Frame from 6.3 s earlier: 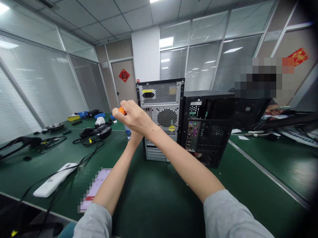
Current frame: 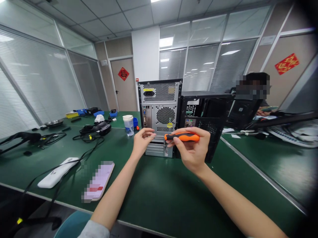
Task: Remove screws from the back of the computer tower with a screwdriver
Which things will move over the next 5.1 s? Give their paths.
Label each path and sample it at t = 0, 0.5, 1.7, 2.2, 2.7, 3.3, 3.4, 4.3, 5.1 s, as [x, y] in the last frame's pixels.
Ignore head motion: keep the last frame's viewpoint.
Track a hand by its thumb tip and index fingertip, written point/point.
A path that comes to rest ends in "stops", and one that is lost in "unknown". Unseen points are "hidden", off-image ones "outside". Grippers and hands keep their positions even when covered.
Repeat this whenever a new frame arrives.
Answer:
orange and black screwdriver: [179, 138] [181, 130] [172, 139] [171, 140] [148, 166] [141, 167] [141, 167] [140, 166] [138, 164]
small metal screw: hidden [148, 132] [147, 135] [147, 135] [145, 143] [143, 150] stops
left hand: [156, 135]/[154, 132] [145, 131]/[144, 130] [144, 134]/[144, 132] [145, 134]/[143, 129] [141, 135]/[141, 131] [141, 134]/[142, 131] [140, 134]/[142, 131] [139, 135]/[141, 132] [143, 140]/[142, 133]
right hand: [174, 141]/[186, 131] [178, 131]/[193, 122] [168, 144]/[180, 136] [167, 143]/[179, 135] [145, 168]/[143, 169] [140, 173]/[135, 174] [140, 174]/[135, 174] [139, 172]/[135, 173] [138, 171]/[132, 171]

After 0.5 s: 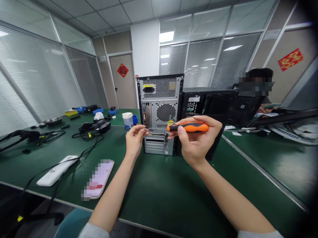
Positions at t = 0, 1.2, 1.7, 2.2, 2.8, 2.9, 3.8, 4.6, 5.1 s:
orange and black screwdriver: [183, 128] [173, 137] [172, 138] [148, 165] [141, 166] [141, 166] [140, 164] stops
small metal screw: [148, 130] [147, 133] [146, 133] [145, 142] [143, 148] stops
left hand: [145, 129]/[144, 127] [144, 132]/[144, 130] [145, 132]/[143, 126] [140, 133]/[141, 129] [140, 132]/[142, 129] [140, 132]/[141, 129] [139, 133]/[141, 129] [143, 138]/[142, 131] [144, 138]/[142, 131]
right hand: [179, 128]/[196, 120] [168, 142]/[182, 134] [168, 142]/[181, 134] [145, 167]/[143, 167] [140, 172]/[135, 173] [140, 172]/[135, 173] [139, 170]/[135, 171] [138, 169]/[132, 169] [138, 170]/[133, 169]

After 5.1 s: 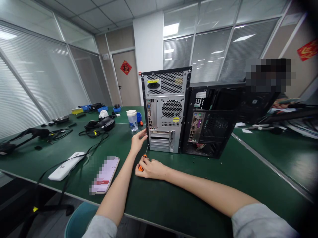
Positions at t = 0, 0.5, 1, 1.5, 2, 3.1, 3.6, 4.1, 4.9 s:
orange and black screwdriver: [143, 161] [144, 159] [144, 156] [143, 158] [143, 157] [146, 158] [147, 156] stops
right hand: [143, 167]/[138, 166] [142, 165]/[138, 166] [141, 163]/[138, 163] [141, 165]/[136, 165] [141, 168]/[137, 164] [143, 163]/[144, 162] [145, 163]/[145, 159] [149, 161]/[147, 159] [150, 165]/[150, 159]

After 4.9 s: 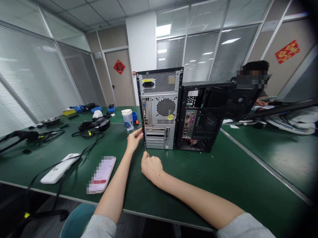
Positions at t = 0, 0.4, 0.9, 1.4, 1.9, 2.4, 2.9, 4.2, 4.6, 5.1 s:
orange and black screwdriver: [146, 153] [147, 155] [146, 158] [145, 160] [145, 160] [145, 160] [145, 159] [144, 159] [146, 158] [146, 158]
right hand: [147, 162]/[146, 157] [148, 161]/[149, 156] [143, 160]/[145, 159] [144, 158]/[144, 160] [146, 159]/[144, 159] [144, 157]/[144, 159] [144, 157]/[143, 157] [145, 157]/[140, 158] [143, 154]/[143, 157] [144, 150]/[142, 153]

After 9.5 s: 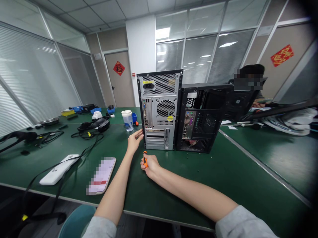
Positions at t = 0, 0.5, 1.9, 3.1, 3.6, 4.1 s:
orange and black screwdriver: hidden [145, 158] [145, 158] [146, 157] [144, 156] [150, 165]

